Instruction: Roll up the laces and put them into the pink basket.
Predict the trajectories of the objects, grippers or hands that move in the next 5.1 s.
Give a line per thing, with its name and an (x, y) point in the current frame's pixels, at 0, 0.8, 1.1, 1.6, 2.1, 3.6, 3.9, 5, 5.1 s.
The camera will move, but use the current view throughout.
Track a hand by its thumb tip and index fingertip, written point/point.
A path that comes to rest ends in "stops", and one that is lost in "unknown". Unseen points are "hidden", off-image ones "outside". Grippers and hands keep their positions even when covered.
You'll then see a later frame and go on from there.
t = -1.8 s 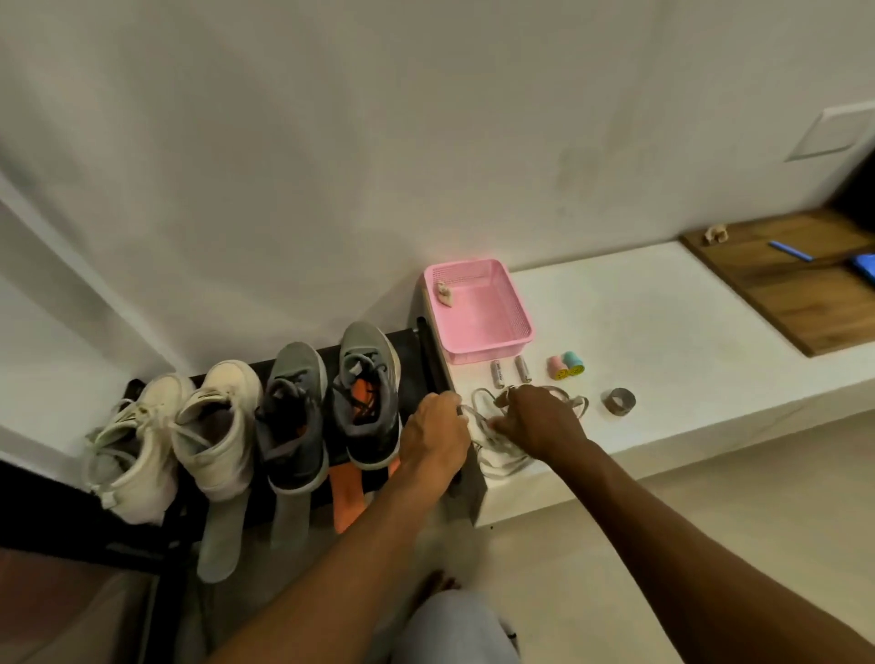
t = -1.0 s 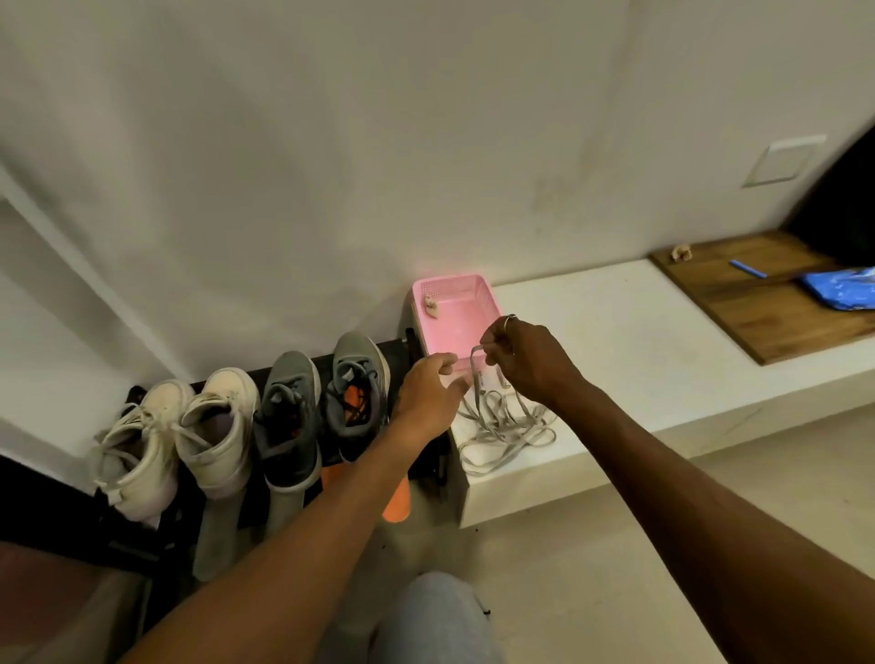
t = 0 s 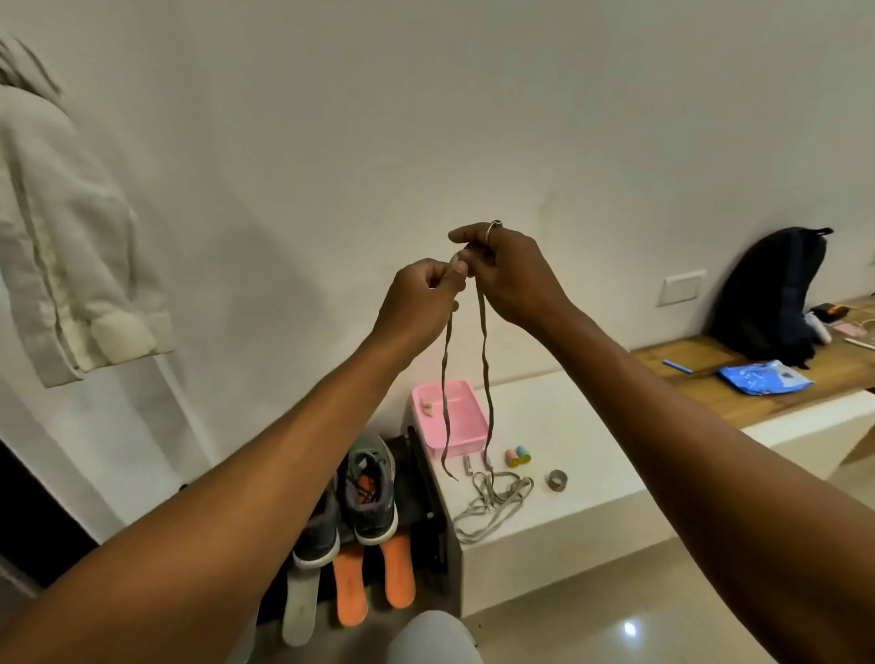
grey flat shoelace: (479, 308) (334, 172) (305, 236) (274, 261) (290, 340) (347, 386) (373, 414) (383, 444) (376, 450)
left hand: (461, 257)/(466, 280) (151, 184)/(201, 186) (281, 221)/(249, 200) (276, 267)/(301, 290) (293, 249)/(310, 276) (246, 287)/(275, 309) (239, 295)/(232, 368) (284, 371)/(306, 433) (286, 377)/(284, 457)
right hand: (473, 253)/(455, 240) (364, 158)/(390, 195) (283, 178)/(325, 223) (255, 213)/(335, 239) (260, 213)/(297, 268) (254, 274)/(269, 319) (269, 292)/(288, 320) (246, 323)/(321, 367) (258, 314)/(327, 362)

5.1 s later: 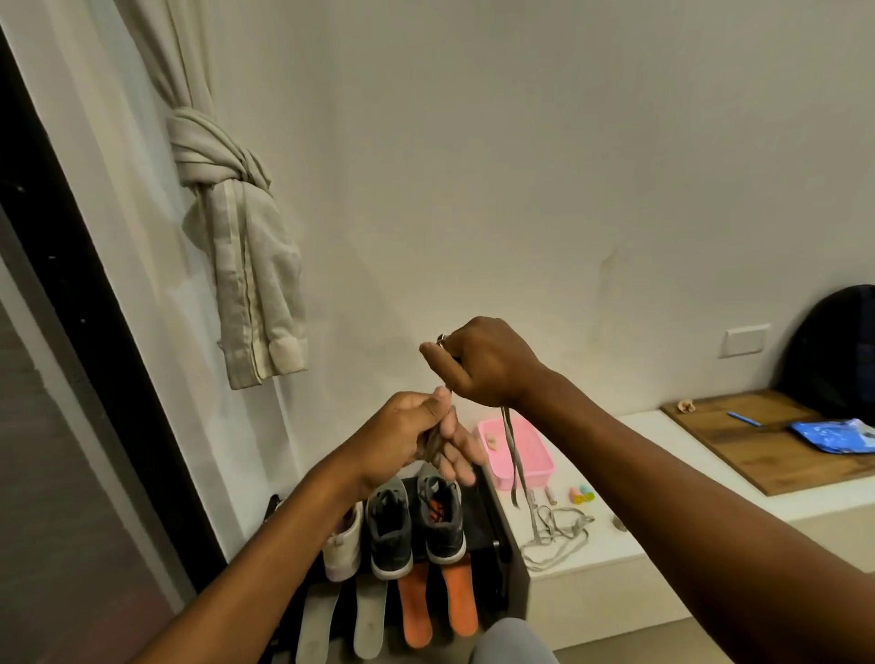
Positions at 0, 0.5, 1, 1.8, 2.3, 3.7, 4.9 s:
grey flat shoelace: (509, 435) (382, 347) (514, 444) (390, 363) hidden (373, 383) (379, 396)
left hand: (449, 379)/(449, 433) (341, 314)/(381, 304) (412, 377)/(436, 407) (348, 326)/(384, 330) (438, 383)/(466, 418) (354, 366)/(379, 346) (365, 387)/(385, 365)
right hand: (425, 336)/(470, 372) (407, 339)/(417, 398) (407, 343)/(435, 379) (420, 358)/(433, 404) (421, 327)/(453, 369) (372, 392)/(387, 393) (371, 395)/(390, 391)

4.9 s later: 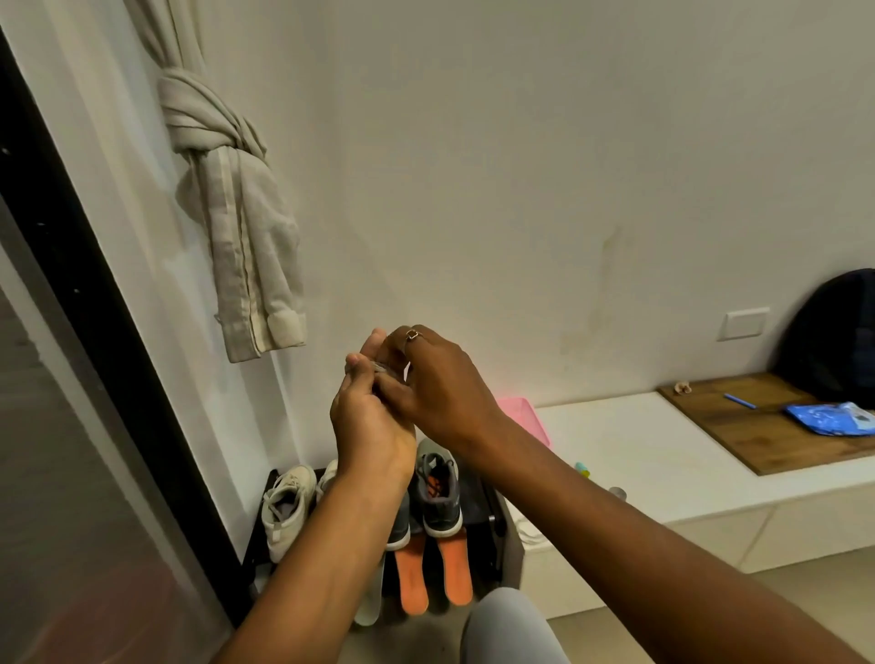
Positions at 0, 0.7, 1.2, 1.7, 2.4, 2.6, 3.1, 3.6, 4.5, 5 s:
grey flat shoelace: (377, 368) (386, 382) (385, 386) (385, 390) (396, 394) (386, 383) (389, 389) (393, 415) (449, 405) (488, 399)
left hand: (363, 359)/(384, 337) (365, 365)/(385, 350) (391, 363)/(408, 348) (365, 373)/(387, 363) (377, 374)/(398, 367) (366, 369)/(387, 355) (375, 379)/(395, 362) (401, 415)/(412, 413) (425, 422)/(426, 417) (467, 397)/(463, 389)
right hand: (369, 367)/(388, 364) (386, 396)/(383, 373) (391, 364)/(405, 363) (382, 403)/(383, 392) (409, 406)/(409, 397) (400, 385)/(405, 393) (390, 389)/(391, 380) (409, 415)/(405, 425) (464, 397)/(461, 396) (497, 397)/(500, 400)

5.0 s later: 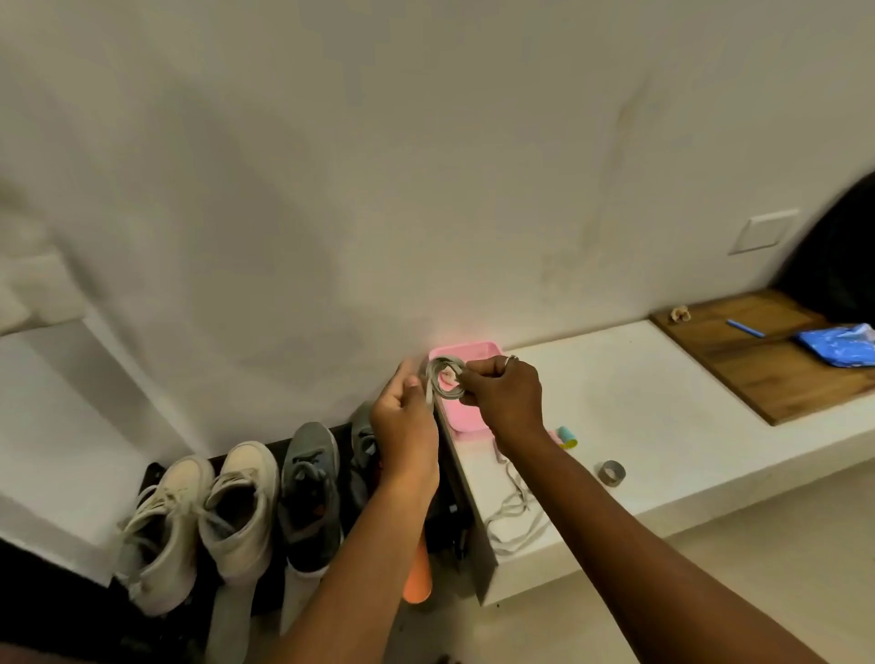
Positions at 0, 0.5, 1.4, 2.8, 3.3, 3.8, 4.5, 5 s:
grey flat shoelace: (446, 378) (468, 389) (462, 414) stops
grey flat shoelace: (517, 513) (517, 513) (517, 513) (529, 493) (471, 433) outside outside (355, 600)
left hand: (412, 379)/(405, 362) (464, 406)/(471, 371) (442, 399)/(457, 394) (480, 461)/(489, 472) (429, 426)/(421, 395) (343, 426)/(368, 419) (327, 366)/(370, 426) (341, 364)/(377, 382)
right hand: (458, 375)/(464, 377) (479, 386)/(475, 391) (470, 400)/(475, 398) (537, 429)/(550, 456) (508, 365)/(516, 390) (339, 391)/(394, 441) (417, 294)/(375, 370) (345, 307)/(304, 324)

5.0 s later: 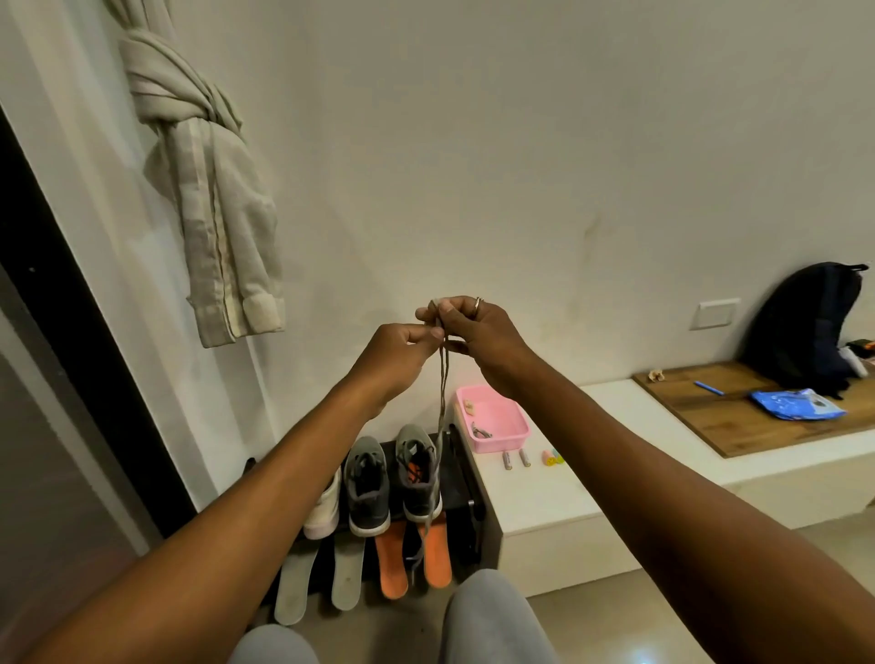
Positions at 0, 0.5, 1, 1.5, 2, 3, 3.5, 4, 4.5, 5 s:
grey flat shoelace: (443, 390) (472, 411) (502, 420) (475, 426) (425, 337) (381, 333) (412, 378) (376, 361) (361, 358) (395, 387)
left hand: (439, 324)/(447, 337) (432, 304)/(433, 272) (435, 318)/(415, 358) (402, 306)/(414, 329) (405, 316)/(403, 343) (355, 307)/(377, 300) (400, 369)/(418, 385) (346, 315)/(362, 332) (345, 333)/(360, 329) (369, 363)/(386, 349)
right hand: (442, 305)/(427, 312) (436, 337)/(442, 325) (428, 331)/(439, 335) (414, 313)/(443, 362) (436, 311)/(454, 361) (409, 311)/(409, 364) (403, 321)/(433, 362) (403, 338)/(421, 376) (381, 370)/(398, 369) (383, 362)/(388, 358)

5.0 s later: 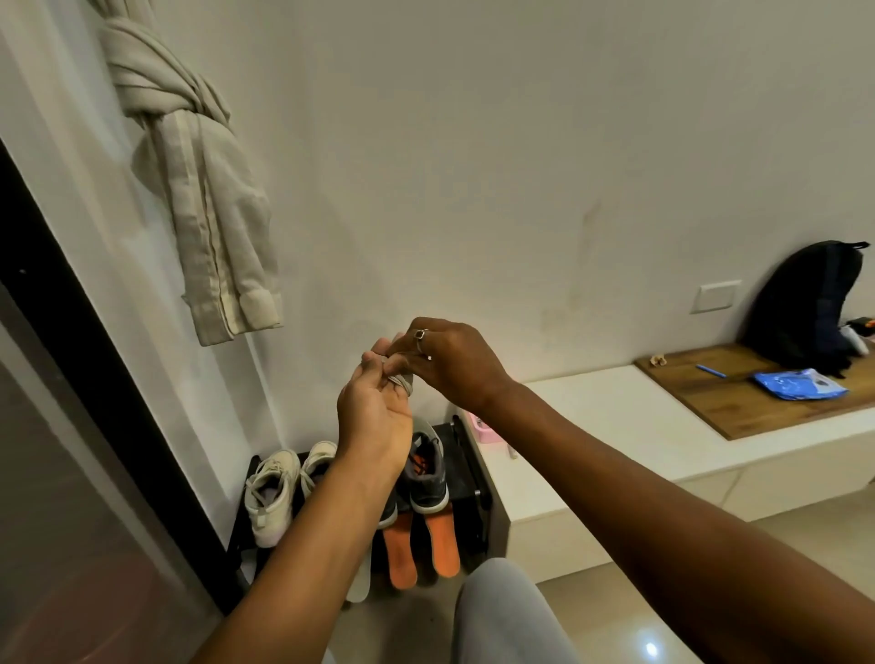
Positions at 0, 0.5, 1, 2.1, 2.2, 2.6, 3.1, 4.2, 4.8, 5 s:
grey flat shoelace: (401, 379) (400, 384) (396, 381) (401, 375) (397, 372) (401, 373) (400, 368) (388, 383) (462, 372) (479, 376)
left hand: (373, 356)/(390, 341) (377, 368)/(391, 353) (378, 372)/(389, 355) (384, 366)/(400, 353) (386, 361)/(398, 348) (387, 368)/(403, 352) (400, 373)/(427, 358) (410, 387)/(410, 382) (447, 368)/(443, 358) (468, 369)/(466, 365)
right hand: (387, 354)/(392, 350) (390, 364)/(401, 354) (383, 377)/(393, 382) (393, 388)/(390, 362) (391, 375)/(390, 356) (395, 367)/(402, 360) (412, 377)/(415, 385) (410, 393)/(395, 390) (471, 363)/(474, 366) (485, 372)/(487, 373)

